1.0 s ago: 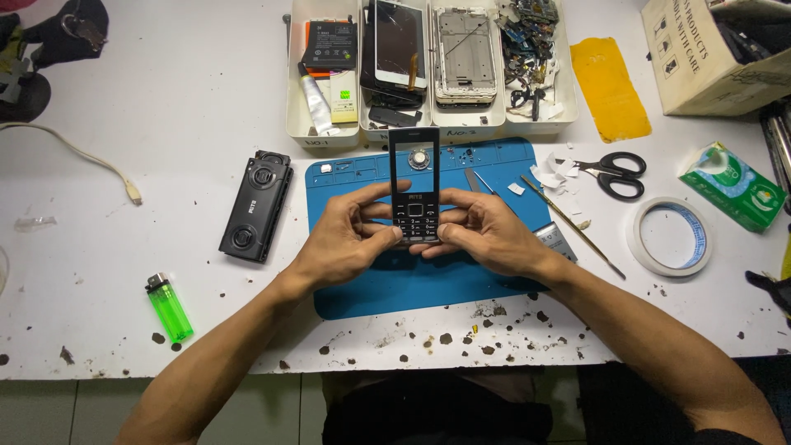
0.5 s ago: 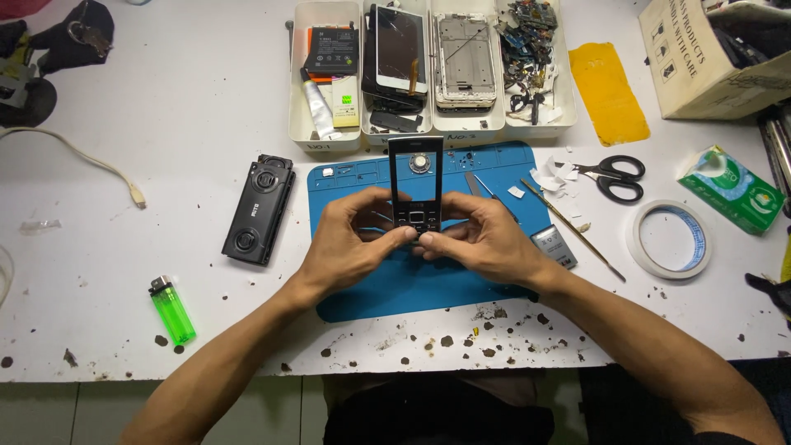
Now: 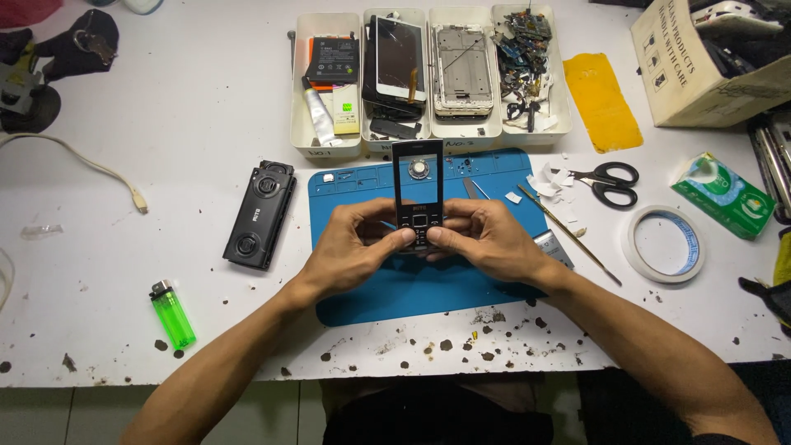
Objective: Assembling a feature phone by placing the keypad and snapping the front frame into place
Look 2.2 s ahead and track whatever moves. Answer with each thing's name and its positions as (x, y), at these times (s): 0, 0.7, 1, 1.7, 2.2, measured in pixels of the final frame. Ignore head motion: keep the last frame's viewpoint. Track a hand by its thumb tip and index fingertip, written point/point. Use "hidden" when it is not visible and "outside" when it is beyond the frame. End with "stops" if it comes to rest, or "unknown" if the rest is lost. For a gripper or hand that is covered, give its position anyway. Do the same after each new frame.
left hand: (414, 232)/(420, 207) (408, 240)/(419, 204) (402, 245)/(420, 207) stops
right hand: (423, 235)/(410, 219) (429, 246)/(416, 227) (436, 247)/(422, 231) (438, 251)/(419, 238) (428, 249)/(420, 231)

